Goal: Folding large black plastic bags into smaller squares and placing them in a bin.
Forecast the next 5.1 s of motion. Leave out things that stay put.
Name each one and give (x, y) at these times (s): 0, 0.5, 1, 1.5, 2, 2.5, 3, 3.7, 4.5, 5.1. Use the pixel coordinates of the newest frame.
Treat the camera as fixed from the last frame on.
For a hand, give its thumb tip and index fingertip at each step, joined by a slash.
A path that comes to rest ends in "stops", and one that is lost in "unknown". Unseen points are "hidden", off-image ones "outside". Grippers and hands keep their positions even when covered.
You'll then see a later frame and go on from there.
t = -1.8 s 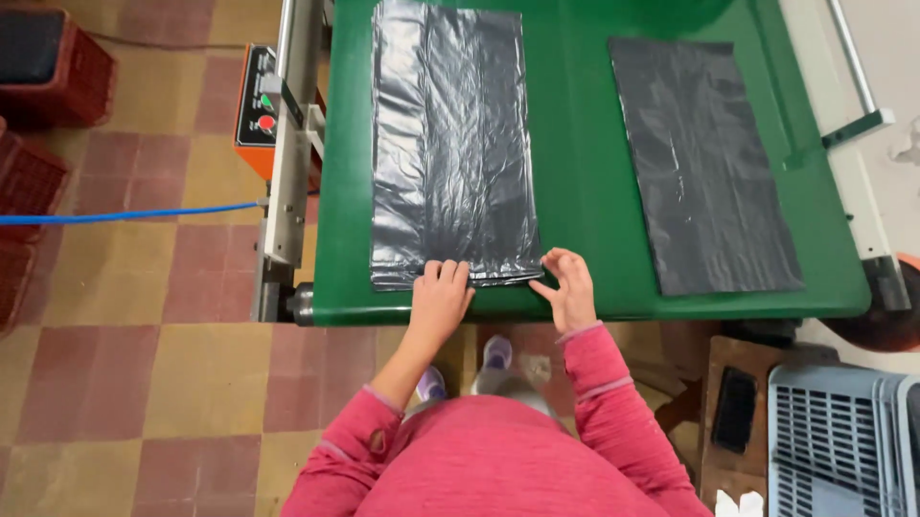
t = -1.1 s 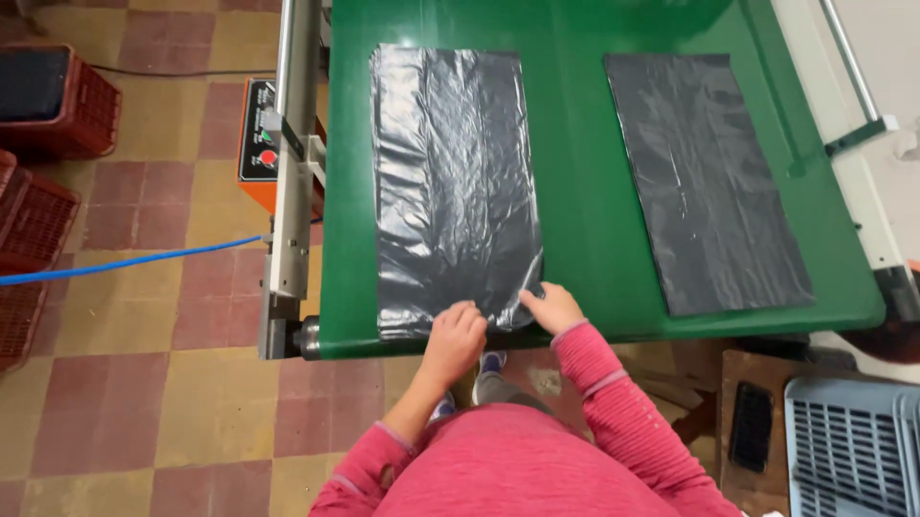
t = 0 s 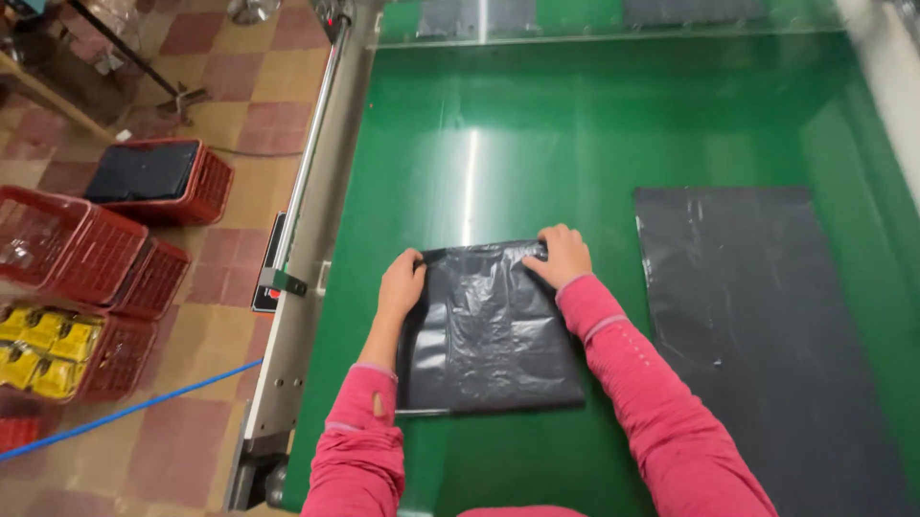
black plastic bag: (489, 327) (485, 324) (467, 370) (493, 391) (511, 381) (494, 376) stops
black plastic bag: (762, 345) (762, 345) (762, 345) (762, 345) (762, 345) (749, 344) (728, 370) (679, 338) (701, 383) (688, 387)
left hand: (423, 262)/(419, 256) (432, 288)/(438, 290) (397, 376)/(387, 348) (465, 403)/(461, 411) (492, 362)/(467, 352) (693, 516)/(701, 490) (675, 421)/(675, 406) (665, 299)/(642, 280) (639, 413)/(652, 396) (658, 338)/(667, 380)
right hand: (526, 258)/(542, 237) (515, 262)/(515, 249) (529, 400)/(521, 390) (478, 451)/(471, 425) (541, 429)/(543, 417) (694, 508)/(713, 488) (878, 459)/(880, 444) (735, 273)/(742, 262) (735, 437)/(732, 414) (702, 442)/(699, 433)

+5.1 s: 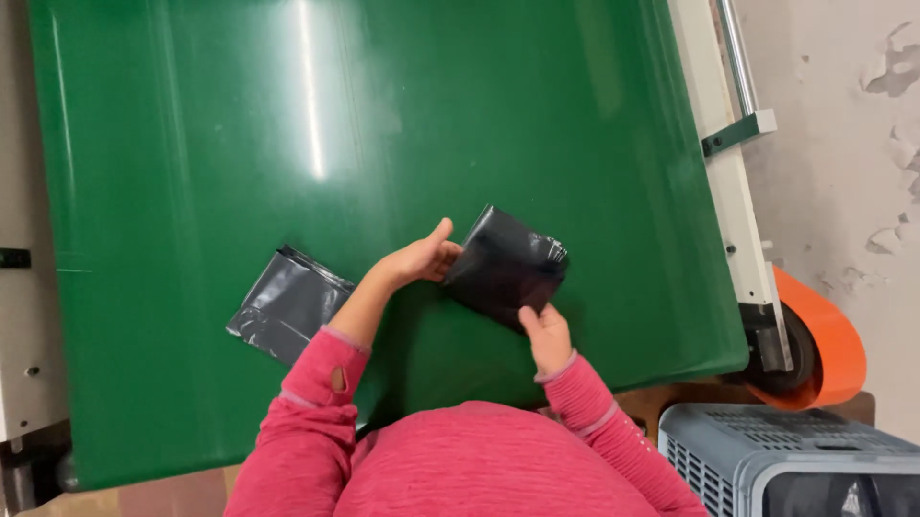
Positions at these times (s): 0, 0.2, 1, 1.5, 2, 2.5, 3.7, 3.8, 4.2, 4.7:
black plastic bag: (290, 304) (290, 304) (325, 325) (298, 330) (535, 481) outside hidden hidden hidden hidden
black plastic bag: (507, 267) (509, 264) (340, 285) (310, 314) (542, 464) outside hidden hidden hidden hidden
black plastic bag: hidden hidden hidden hidden hidden hidden (183, 339) (192, 337) (215, 306) (176, 299)
left hand: (455, 232)/(472, 270) (479, 256)/(465, 257) (280, 291)/(254, 285) (288, 305)/(267, 286) outside (481, 457)/(482, 453) (210, 450)/(210, 430) (214, 445)/(216, 429) (220, 457)/(217, 456) (209, 483)/(204, 464)
right hand: (519, 315)/(517, 307) (538, 287)/(525, 278) (353, 306)/(364, 277) (312, 334)/(329, 277) outside/(601, 508) outside (369, 403)/(374, 391) (370, 403)/(376, 392) (360, 391)/(379, 376) (333, 412)/(319, 383)

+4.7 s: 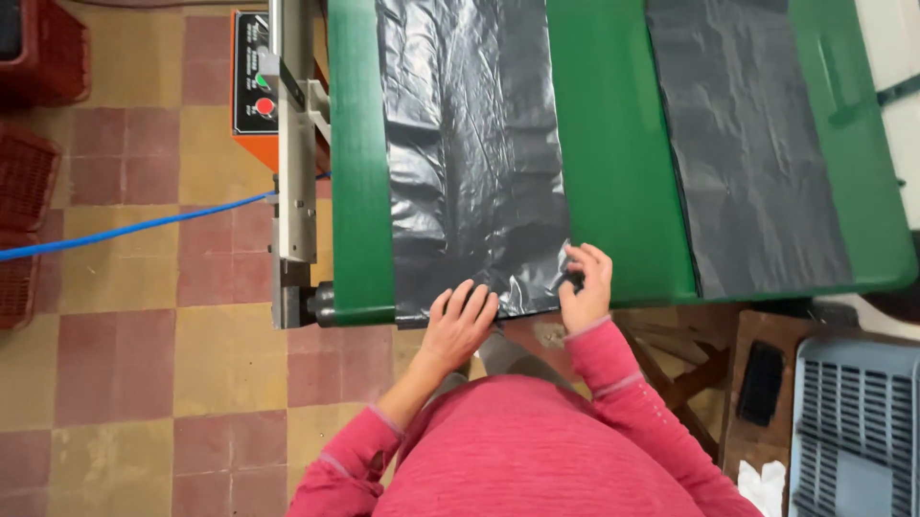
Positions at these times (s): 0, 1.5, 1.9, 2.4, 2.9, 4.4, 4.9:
black plastic bag: (474, 151) (494, 152) (490, 178) (504, 186) (520, 201) (540, 182) (540, 182)
black plastic bag: (747, 141) (747, 141) (747, 141) (747, 141) (747, 141) (668, 164) (678, 177)
left hand: (488, 319)/(492, 298) (398, 123)/(434, 133) (425, 201)/(397, 173) (445, 251)/(440, 248) (492, 173)/(477, 181) (632, 88)/(619, 90) (620, 118)/(642, 133)
right hand: (571, 285)/(571, 252) (537, 116)/(535, 101) (539, 209)/(536, 200) (506, 245)/(497, 214) (530, 227)/(523, 220) (749, 92)/(756, 79) (782, 147)/(788, 130)

